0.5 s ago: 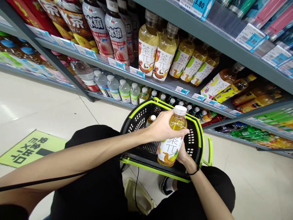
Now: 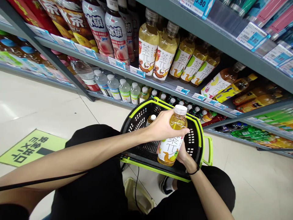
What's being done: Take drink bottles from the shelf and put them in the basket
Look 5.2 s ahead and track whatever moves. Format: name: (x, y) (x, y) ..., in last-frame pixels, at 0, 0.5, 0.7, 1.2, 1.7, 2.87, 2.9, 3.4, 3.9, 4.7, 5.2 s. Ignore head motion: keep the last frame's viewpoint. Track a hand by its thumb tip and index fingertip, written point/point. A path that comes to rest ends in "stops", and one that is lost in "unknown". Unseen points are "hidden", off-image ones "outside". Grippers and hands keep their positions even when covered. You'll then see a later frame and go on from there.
yellow tea bottle with white cap and white-green label: (172, 136) (174, 134) (175, 132) (181, 129) (176, 137) (149, 138) (149, 138) (151, 132) stops
left hand: (188, 131)/(185, 120) (189, 130)/(185, 118) (188, 126)/(185, 115) (182, 139)/(191, 116) (178, 145)/(181, 128) (150, 136)/(149, 132) (150, 136)/(149, 133) (148, 131)/(150, 126) stops
right hand: (177, 130)/(163, 131) (171, 129)/(163, 135) (179, 126)/(166, 130) (189, 124)/(176, 122) (182, 134)/(180, 140) (185, 145)/(186, 147) (185, 145)/(185, 147) (179, 146)/(180, 146) stops

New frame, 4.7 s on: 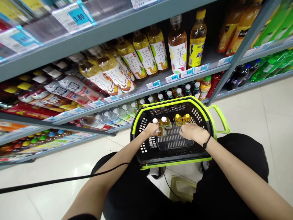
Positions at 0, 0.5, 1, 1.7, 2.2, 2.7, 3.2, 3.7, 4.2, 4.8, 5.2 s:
yellow tea bottle with white cap and white-green label: (158, 50) (158, 50) (158, 50) (158, 50) (161, 54) (160, 54) (162, 54) (160, 67) (157, 63) (155, 119) (157, 118)
left hand: (159, 132)/(157, 128) (158, 133)/(157, 128) (158, 132)/(156, 128) (157, 90)/(157, 93) (162, 47)/(156, 32) (164, 40)/(157, 30) (166, 47)/(156, 29) (165, 73)/(159, 57) (163, 67)/(150, 50) (130, 100)/(134, 101) (121, 102)/(129, 98)
right hand: (181, 132)/(184, 132) (180, 132)/(183, 132) (180, 132)/(182, 131) (175, 133)/(178, 132) (176, 134)/(175, 133) (176, 141)/(173, 136) (176, 141)/(173, 136) (175, 141)/(173, 138) (175, 138)/(174, 137) (164, 116)/(155, 125) (165, 116)/(154, 128)

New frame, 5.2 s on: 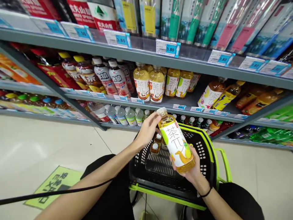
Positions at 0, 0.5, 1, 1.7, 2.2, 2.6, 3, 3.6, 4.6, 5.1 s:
yellow tea bottle with white cap and white-green label: (176, 141) (176, 144) (175, 144) (176, 144) (173, 140) (172, 138) (170, 137) (167, 140) stops
left hand: (163, 117)/(165, 114) (167, 123)/(171, 114) (168, 130)/(170, 112) (171, 133)/(168, 111) (164, 117)/(163, 113) (155, 112)/(163, 115) (150, 110)/(159, 112) (149, 111)/(156, 116) (147, 111)/(158, 116) (146, 111)/(159, 113)
right hand: (187, 144)/(170, 150) (186, 148)/(169, 150) (185, 149)/(173, 150) (185, 150)/(174, 150) (189, 149)/(165, 152) (189, 149)/(177, 147) (179, 154)/(183, 139) (174, 161)/(185, 141) (174, 163)/(186, 144) (180, 160)/(181, 145)

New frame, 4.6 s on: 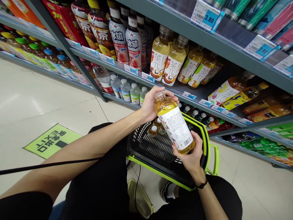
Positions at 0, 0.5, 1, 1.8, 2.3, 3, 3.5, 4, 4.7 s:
yellow tea bottle with white cap and white-green label: (174, 123) (174, 122) (168, 126) (169, 122) (169, 124) (168, 122) (173, 122) (179, 124) (174, 123)
left hand: (164, 87)/(172, 96) (164, 86)/(175, 93) (169, 90)/(174, 100) (168, 86)/(178, 94) (171, 91)/(183, 95) (164, 84)/(178, 95) (162, 85)/(179, 96) (163, 90)/(177, 98) (163, 94)/(179, 95)
right hand: (174, 145)/(191, 132) (182, 143)/(184, 131) (187, 137)/(169, 138) (186, 136)/(167, 144) (181, 136)/(165, 151) (174, 145)/(183, 136) (178, 141)/(197, 133) (186, 140)/(204, 137) (181, 141)/(177, 135)

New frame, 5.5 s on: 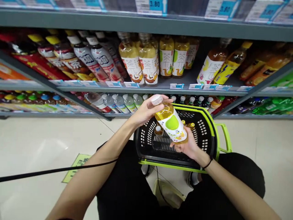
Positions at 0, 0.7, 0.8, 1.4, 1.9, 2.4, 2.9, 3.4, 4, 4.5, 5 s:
yellow tea bottle with white cap and white-green label: (170, 120) (171, 132) (171, 132) (166, 132) stops
yellow tea bottle with white cap and white-green label: (180, 56) (180, 56) (180, 56) (180, 56) (180, 56) (180, 56) (180, 56) (181, 61) (186, 64) (181, 88) (177, 120)
left hand: (166, 109)/(168, 102) (175, 134)/(175, 128) (174, 134)/(174, 128) (169, 133)/(168, 130) (170, 133)/(169, 130) (172, 129)/(171, 125) (175, 76)/(174, 70) (192, 51)/(183, 47) (195, 70)/(187, 56) (197, 73)/(180, 65) (175, 105)/(173, 96)
right hand: (184, 126)/(172, 134) (182, 130)/(181, 130) (184, 131)/(183, 132) (187, 139)/(185, 137) (186, 138)/(185, 137) (183, 139)/(185, 139) (180, 139)/(181, 138) (182, 139)/(180, 138) (182, 142)/(182, 141) (192, 120)/(185, 122) (185, 124)/(178, 124)

